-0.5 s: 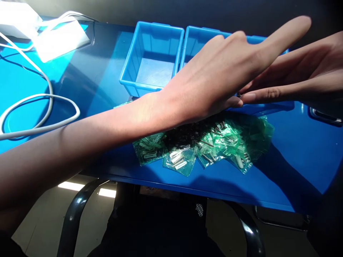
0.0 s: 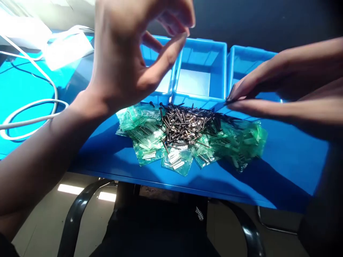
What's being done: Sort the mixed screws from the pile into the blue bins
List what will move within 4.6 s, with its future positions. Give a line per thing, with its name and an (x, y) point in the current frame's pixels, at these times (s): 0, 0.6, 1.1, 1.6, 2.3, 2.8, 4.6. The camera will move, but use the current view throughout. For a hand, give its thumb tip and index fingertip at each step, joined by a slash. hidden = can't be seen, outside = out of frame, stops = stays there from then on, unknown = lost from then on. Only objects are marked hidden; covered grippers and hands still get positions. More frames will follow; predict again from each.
blue plastic bin: (251, 81) (250, 77) (252, 78) (252, 78) (252, 70) (252, 75) (254, 77)
left hand: (181, 27)/(189, 27) (175, 76)/(170, 72) (179, 76)/(171, 76) (176, 80)/(172, 77) (170, 80)/(176, 77) (170, 77)/(173, 78) (176, 100)/(179, 83)

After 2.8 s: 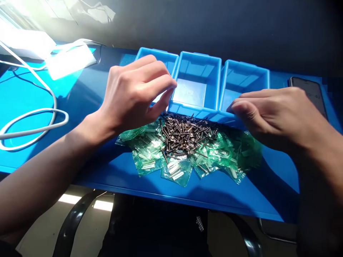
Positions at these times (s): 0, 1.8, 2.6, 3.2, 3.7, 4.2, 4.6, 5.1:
left hand: (169, 91)/(172, 91) (174, 111)/(178, 95) (174, 117)/(180, 104) (152, 172)/(178, 162) (143, 209)/(143, 202) (140, 213)/(142, 203) (145, 212)/(142, 198) (130, 219)/(153, 209)
right hand: (233, 106)/(237, 122) (213, 115)/(215, 89) (209, 130)/(203, 112) (192, 141)/(189, 136) (204, 140)/(191, 138) (202, 139)/(190, 134) (199, 137)/(196, 133) (193, 137)/(183, 134)

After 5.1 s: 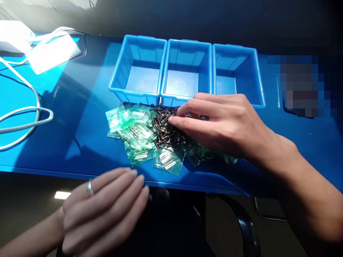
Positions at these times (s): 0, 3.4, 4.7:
left hand: (124, 205)/(146, 195) (167, 93)/(164, 83) (158, 105)/(170, 91)
right hand: (183, 124)/(174, 121) (225, 81)/(223, 79) (194, 120)/(187, 118)

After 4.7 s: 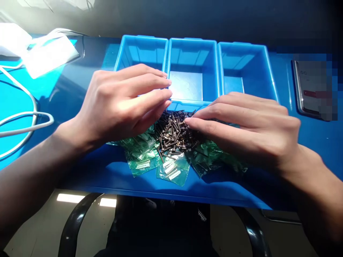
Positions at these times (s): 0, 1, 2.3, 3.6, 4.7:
left hand: (161, 110)/(174, 96) (196, 155)/(222, 84) (179, 137)/(191, 100) (162, 114)/(177, 104) (162, 116)/(173, 106)
right hand: (200, 127)/(194, 125) (211, 114)/(201, 106) (210, 113)/(217, 114) (203, 131)/(191, 116) (195, 135)/(184, 138)

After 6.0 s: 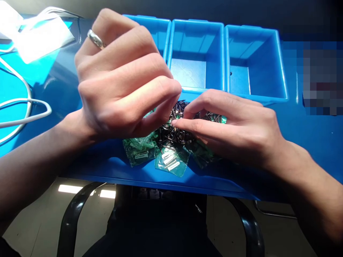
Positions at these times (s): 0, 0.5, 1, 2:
left hand: (162, 110)/(178, 90) (164, 107)/(175, 91) (163, 120)/(179, 85) (156, 129)/(194, 101)

